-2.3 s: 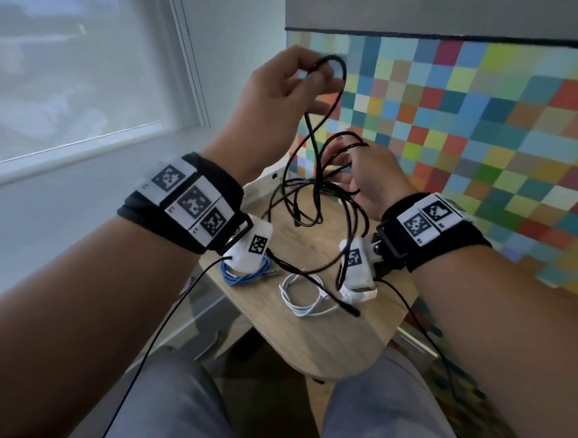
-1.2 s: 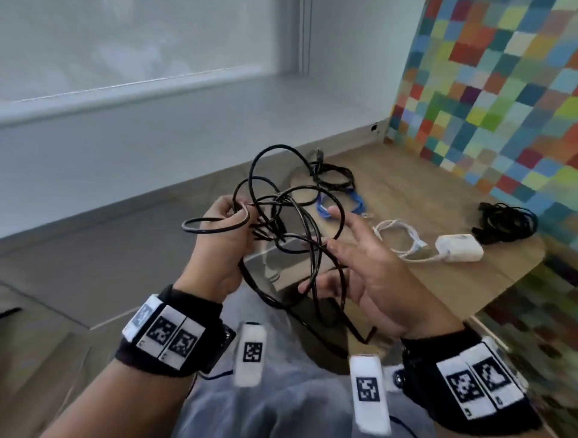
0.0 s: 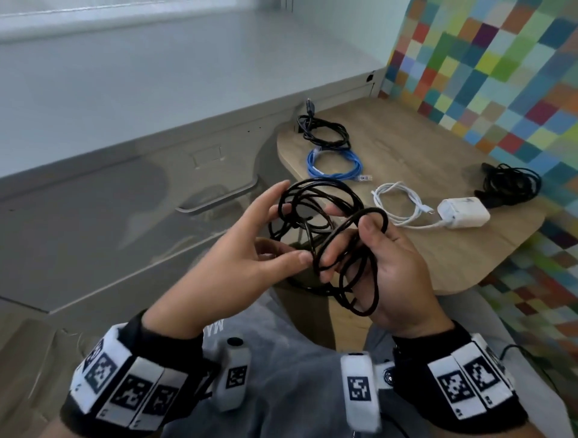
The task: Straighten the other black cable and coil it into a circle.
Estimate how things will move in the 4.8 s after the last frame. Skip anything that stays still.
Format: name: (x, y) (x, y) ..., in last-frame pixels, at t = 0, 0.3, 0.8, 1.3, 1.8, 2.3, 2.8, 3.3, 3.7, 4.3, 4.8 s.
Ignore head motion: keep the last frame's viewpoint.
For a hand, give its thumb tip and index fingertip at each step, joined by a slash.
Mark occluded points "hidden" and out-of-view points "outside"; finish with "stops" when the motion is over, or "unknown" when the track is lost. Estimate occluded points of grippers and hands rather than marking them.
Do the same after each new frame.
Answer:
long black cable: (330, 239) (351, 248) (414, 125) (456, 143) (438, 125) (423, 117) (389, 120) (401, 113) (366, 117) (410, 114) (487, 201)
tightly bundled black cable: (510, 185) (510, 185) (510, 185) (510, 185) (512, 184) (467, 171) (396, 136) (396, 123) stops
white charger with coiled cable: (433, 209) (433, 209) (433, 209) (433, 209) (433, 209) (433, 209) (433, 209) (417, 206) (405, 162) (397, 147) (397, 147)
left hand: (313, 258)/(292, 180) (318, 242)/(314, 238) (359, 96)/(371, 106) (403, 125)/(415, 124) (378, 98)/(402, 99) (364, 90)/(388, 90) (332, 95)/(357, 95) (340, 90)/(365, 87) (309, 94)/(330, 92) (349, 90)/(371, 89) (421, 176)/(420, 153)
right hand: (363, 216)/(331, 211) (385, 205)/(348, 206) (520, 172)/(464, 164) (524, 229)/(548, 208) (514, 216)/(527, 176) (476, 186)/(473, 159) (426, 138)/(409, 125) (436, 220)/(399, 207) (423, 167)/(404, 170) (446, 88)/(431, 97) (572, 204)/(575, 198)

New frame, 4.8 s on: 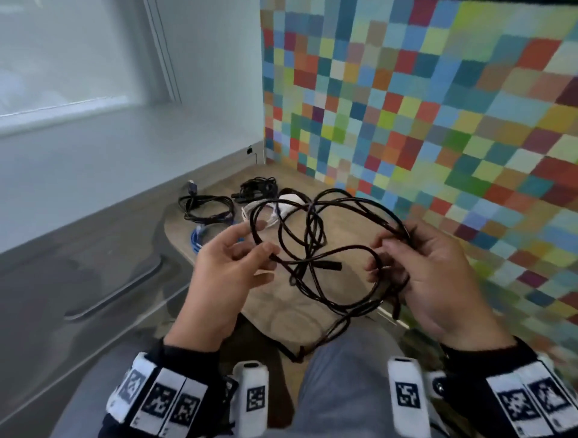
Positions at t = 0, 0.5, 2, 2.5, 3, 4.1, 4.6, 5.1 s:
long black cable: (325, 253) (305, 277) (315, 290) (322, 306) (321, 332) (298, 315) (304, 315) (277, 291)
left hand: (270, 243)/(266, 222) (258, 243)/(242, 224) (273, 259)/(283, 264) (216, 220)/(221, 227) (321, 292)/(316, 264) (277, 294)/(282, 296) (303, 285)/(310, 284) (247, 241)/(261, 243)
right hand: (385, 241)/(380, 238) (365, 266)/(351, 248) (379, 263)/(370, 237) (392, 261)/(390, 234) (354, 279)/(347, 263) (431, 245)/(417, 215) (337, 300)/(325, 259) (397, 255)/(403, 219)

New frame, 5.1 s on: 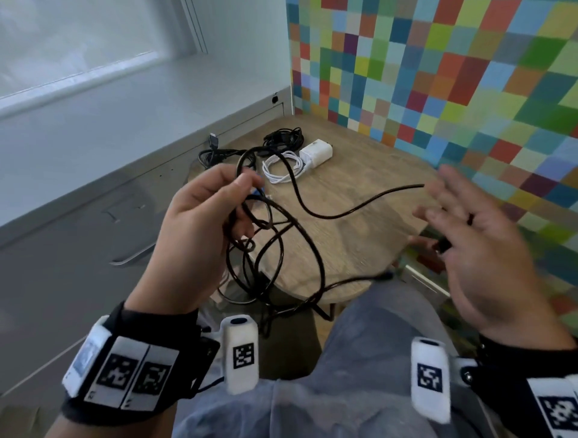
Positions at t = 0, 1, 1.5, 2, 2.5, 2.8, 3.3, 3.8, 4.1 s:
long black cable: (284, 244) (313, 260) (321, 263) (315, 277) (327, 301) (332, 296) (309, 299) (314, 300) (306, 282)
left hand: (248, 187)/(262, 189) (293, 232)/(318, 188) (238, 178)/(254, 155) (214, 179)/(244, 147) (283, 266)/(321, 233) (299, 238)/(304, 251) (257, 235)/(284, 221) (308, 248)/(308, 273) (222, 170)/(239, 186)
right hand: (434, 208)/(446, 163) (417, 226)/(414, 148) (419, 225)/(396, 184) (384, 238)/(369, 208) (387, 245)/(371, 223) (390, 234)/(379, 223) (377, 237)/(374, 230) (384, 235)/(379, 229) (386, 227)/(383, 209)

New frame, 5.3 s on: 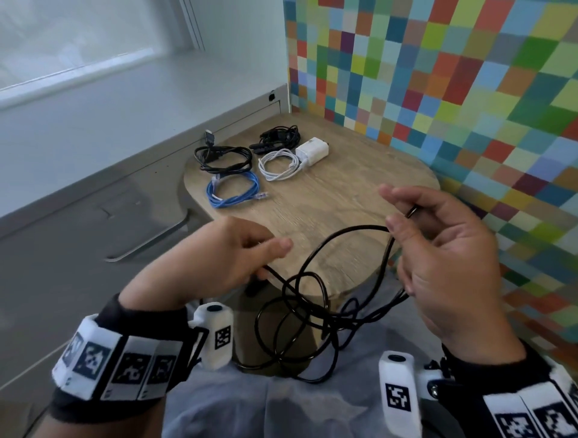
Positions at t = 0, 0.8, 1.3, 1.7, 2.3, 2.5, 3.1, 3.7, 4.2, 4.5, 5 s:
long black cable: (316, 312) (326, 301) (316, 302) (346, 311) (338, 315) (336, 311) (278, 290) (328, 300) (230, 171) (198, 110) (193, 131)
left hand: (294, 240)/(285, 260) (204, 166)/(215, 180) (296, 226)/(311, 203) (353, 348)/(380, 247) (363, 289)/(374, 280) (362, 299)/(365, 281) (252, 215)/(262, 205) (335, 265)/(318, 280) (105, 48)/(132, 92) outside/(81, 25) (24, 80)/(29, 92)
right hand: (398, 216)/(397, 198) (407, 211)/(419, 203) (374, 232)/(382, 223) (381, 260)/(384, 241) (388, 239)/(406, 229) (387, 235)/(410, 224) (365, 240)/(361, 201) (445, 150)/(436, 137) (272, 349)/(270, 251) (220, 346)/(222, 239) (294, 146)/(297, 203)

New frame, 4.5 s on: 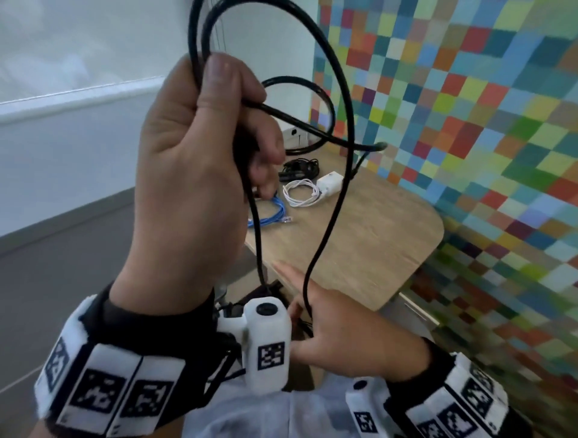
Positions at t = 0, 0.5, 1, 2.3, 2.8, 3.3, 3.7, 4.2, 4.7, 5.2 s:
long black cable: (289, 154) (281, 168) (366, 163) (324, 278) (323, 250) (307, 260) (341, 194) (392, 283) (369, 304) (350, 220)
left hand: (220, 67)/(256, 102) (150, 117)/(162, 129) (280, 196)/(282, 190) (271, 221)/(291, 229) (312, 258)/(327, 273) (308, 230)/(328, 245) (349, 196)/(356, 221) (365, 189)/(383, 174) (328, 251)/(312, 268) (283, 213)/(304, 211)
right hand: (266, 353)/(268, 257) (356, 187)/(353, 231) (460, 95)/(444, 95) (417, 290)/(366, 198) (315, 258)/(310, 192) (319, 298)/(311, 254) (361, 195)/(345, 189) (370, 195)/(354, 202) (354, 257)/(355, 254) (365, 233)/(354, 235)

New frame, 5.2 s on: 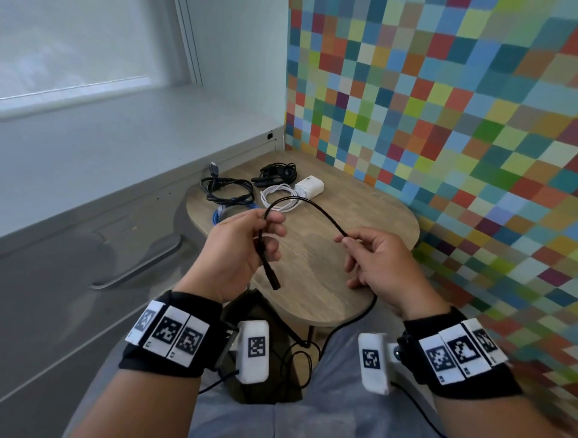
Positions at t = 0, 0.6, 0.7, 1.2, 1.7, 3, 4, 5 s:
long black cable: (330, 226) (304, 233) (297, 260) (328, 263) (273, 210) (279, 216) (285, 248) (311, 244)
left hand: (261, 222)/(282, 219) (242, 191)/(264, 197) (286, 209)/(302, 218) (320, 245)/(322, 278) (220, 181)/(236, 197) (250, 202)/(266, 223) (258, 213)/(257, 243) (319, 251)/(310, 270)
right hand: (344, 237)/(334, 240) (333, 255)/(327, 253) (314, 272)/(302, 268) (334, 251)/(339, 247) (350, 246)/(343, 240) (338, 250)/(334, 249) (366, 219)/(366, 217) (306, 277)/(314, 279)

